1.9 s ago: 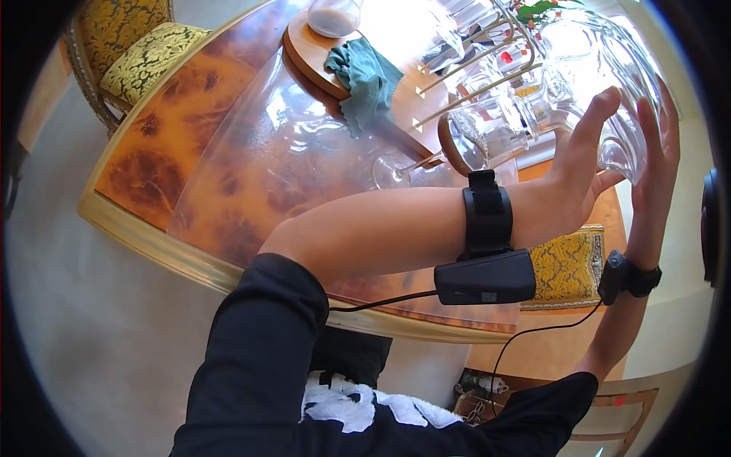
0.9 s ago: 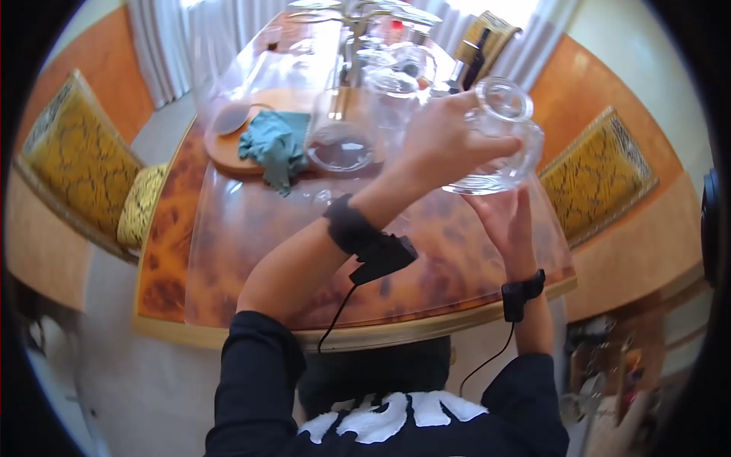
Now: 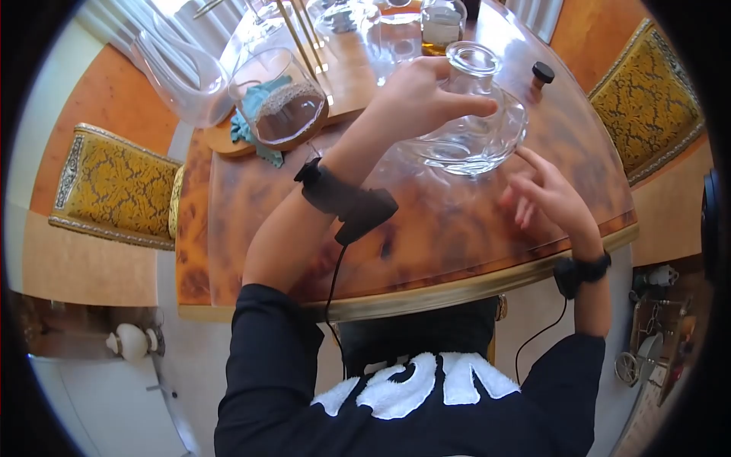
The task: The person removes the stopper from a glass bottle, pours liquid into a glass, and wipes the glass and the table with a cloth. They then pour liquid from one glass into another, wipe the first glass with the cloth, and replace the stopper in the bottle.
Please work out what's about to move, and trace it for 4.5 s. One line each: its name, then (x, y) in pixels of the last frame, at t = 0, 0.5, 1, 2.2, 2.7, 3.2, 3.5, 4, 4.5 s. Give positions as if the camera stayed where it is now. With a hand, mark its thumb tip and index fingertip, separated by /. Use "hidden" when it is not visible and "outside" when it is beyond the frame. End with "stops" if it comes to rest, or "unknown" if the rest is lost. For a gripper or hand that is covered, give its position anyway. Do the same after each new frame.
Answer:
clear glass bottle: (466, 126) (466, 129) (463, 126) (520, 117) (511, 112) stops
black bottle stopper: (541, 75) (541, 75) (541, 75) (541, 75) (540, 61) (535, 30) (527, 33) (525, 49) (530, 46)
left hand: (490, 111)/(453, 90) (492, 116)/(449, 80) (491, 119)/(459, 82) (555, 107)/(508, 60) (345, 250)/(337, 219) (163, 138)/(179, 132) (176, 148)/(193, 137) (172, 150)/(191, 141) (175, 150)/(198, 147)
right hand: (512, 182)/(506, 161) (667, 366)/(651, 393) (665, 380)/(647, 410) (648, 122)/(638, 104) (520, 67)/(524, 59) (512, 21)/(527, 26) (494, 6)/(509, 21) (480, 9)/(512, 43) (492, 0)/(499, 26)

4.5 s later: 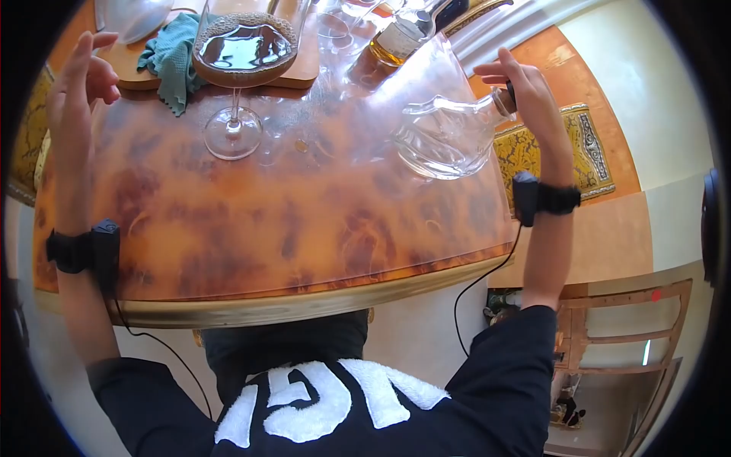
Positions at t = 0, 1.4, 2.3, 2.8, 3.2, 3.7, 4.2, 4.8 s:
clear glass bottle: (448, 137) (448, 137) (448, 137) (448, 137) (444, 135) (450, 128) (462, 116) (460, 118)
black bottle stopper: (508, 97) (504, 100) (504, 97) (511, 101) (502, 94) (527, 109) (536, 128) (536, 125)
teal cloth: (174, 57) (174, 57) (159, 91) (302, 158) (347, 210) (319, 178) (420, 144) (432, 93)
left hand: (88, 44)/(111, 53) (89, 47)/(117, 35) (146, 104)/(138, 95) (329, 225)/(337, 183) (349, 274)/(374, 255) (323, 214)/(344, 192) (422, 94)/(441, 104) (443, 63)/(453, 77)
right hand: (503, 50)/(481, 67) (473, 46)/(448, 56) (520, 81)/(497, 73) (535, 96)/(509, 86) (509, 91)/(500, 80) (496, 107)/(489, 107) (522, 113)/(510, 109) (515, 111)/(505, 112)

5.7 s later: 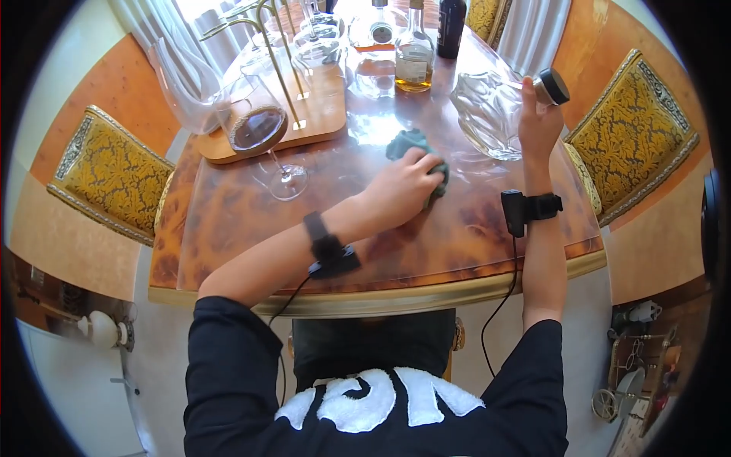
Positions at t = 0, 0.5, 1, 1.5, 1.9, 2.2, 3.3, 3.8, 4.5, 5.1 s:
clear glass bottle: (491, 112) (502, 116) (492, 82) (504, 82) stops
black bottle stopper: (552, 87) (536, 70) (517, 40) stops
teal cloth: (418, 160) (384, 183) (382, 183) (418, 152) (471, 105) (442, 156) (229, 152) stops
left hand: (417, 193)/(438, 180) (373, 240)/(392, 217) (373, 237)/(388, 216) (433, 199)/(444, 173) (493, 140)/(490, 124) (450, 203)/(459, 180) (222, 132)/(216, 115) (181, 117)/(181, 103) (171, 139)/(179, 127) (166, 142)/(175, 126)
right hand: (524, 81)/(530, 84) (511, 74)/(531, 81) (497, 44)/(518, 51) (554, 106)/(553, 110) (546, 110)/(545, 110) (543, 109)/(541, 110) (412, 133)/(407, 130) (422, 139)/(418, 140) (308, 27)/(318, 21) (308, 26)/(309, 31)

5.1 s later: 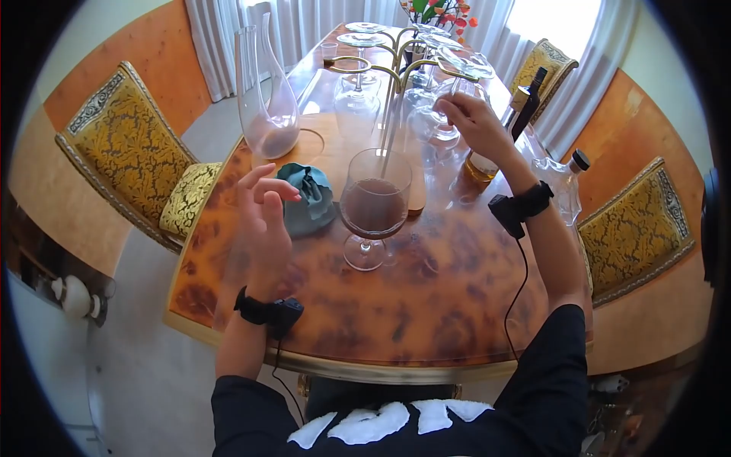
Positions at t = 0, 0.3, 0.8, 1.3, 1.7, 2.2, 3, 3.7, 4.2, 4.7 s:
large wine glass: (376, 200) (376, 200) (376, 200) (376, 200) (374, 202) (371, 199) (395, 188) (430, 196) (423, 181) (419, 165)
large wine glass: (437, 117) (449, 126) (537, 200) (511, 223) (478, 239) (469, 252) stops
left hand: (270, 191)/(273, 165) (277, 194)/(278, 170) (281, 190)/(280, 168) (307, 189)/(306, 170) (371, 263)/(353, 176) (368, 242)/(374, 202) (419, 252)/(365, 163) (435, 261)/(406, 174) (424, 248)/(402, 141) (408, 228)/(404, 115)
right hand: (441, 105)/(434, 106) (463, 97)/(458, 100) (553, 189)/(543, 179) (474, 247)/(475, 243) (440, 281)/(436, 269) (487, 277)/(478, 280) (501, 241)/(485, 242) stops

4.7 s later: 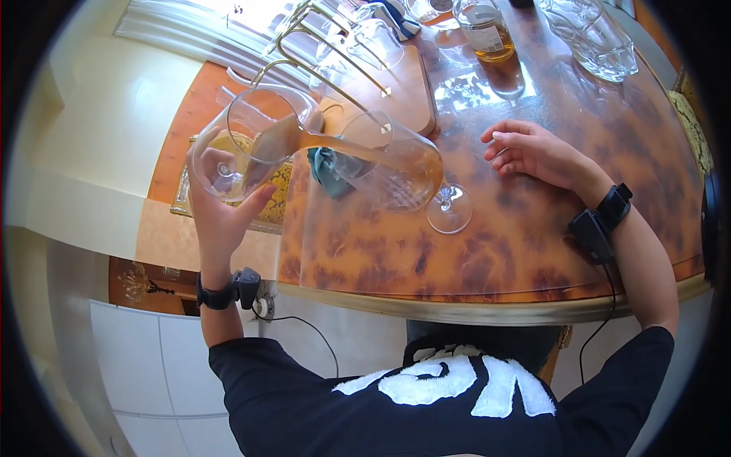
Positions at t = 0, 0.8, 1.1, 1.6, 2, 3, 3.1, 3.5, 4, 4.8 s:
large wine glass: (248, 146) (235, 126) (238, 127) (234, 127) (227, 123) (317, 145) (319, 149) (325, 151) (334, 152) (340, 146)
left hand: (271, 184)/(219, 133) (251, 153)/(175, 95) (244, 130)/(173, 90) (249, 132)/(163, 93) (250, 139)/(166, 95) (299, 171)/(325, 133) (301, 176)/(322, 136) (305, 174)/(329, 140) (318, 180)/(343, 144) (328, 175)/(348, 142)

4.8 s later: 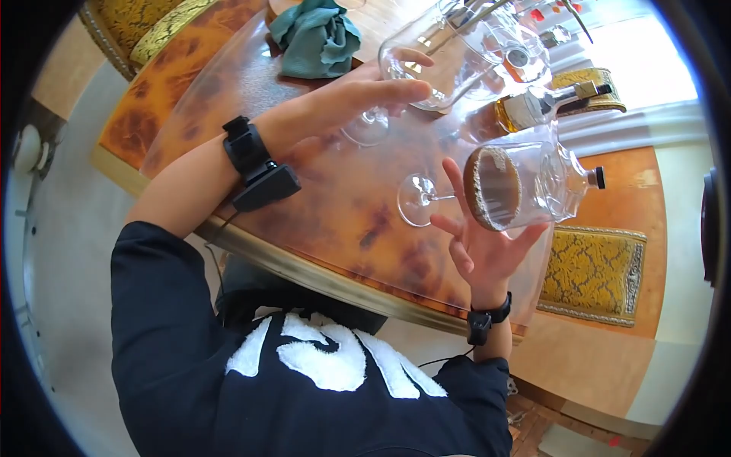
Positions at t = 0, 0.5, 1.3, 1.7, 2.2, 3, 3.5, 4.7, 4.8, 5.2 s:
large wine glass: (425, 66) (430, 64) (430, 64) (431, 63) (452, 101) (452, 105) (451, 106) (449, 101) stops
large wine glass: (508, 186) (508, 184) (513, 178) (539, 177) (569, 142) (564, 119) (566, 110) (565, 90) stops
left hand: (421, 92)/(429, 72) (422, 94)/(430, 71) (426, 93)/(430, 71) (428, 90)/(434, 69) (441, 138)/(451, 100) (443, 142)/(444, 110) (443, 140)/(446, 107) (443, 130)/(456, 99) stops
right hand: (551, 219)/(481, 159) (565, 217)/(502, 141) (564, 192)/(501, 135) (573, 179)/(537, 141) (617, 151)/(580, 120) (614, 128)/(584, 99) (622, 117)/(599, 85) (587, 77)/(600, 52) (585, 75)/(599, 49) (581, 72)/(598, 49)

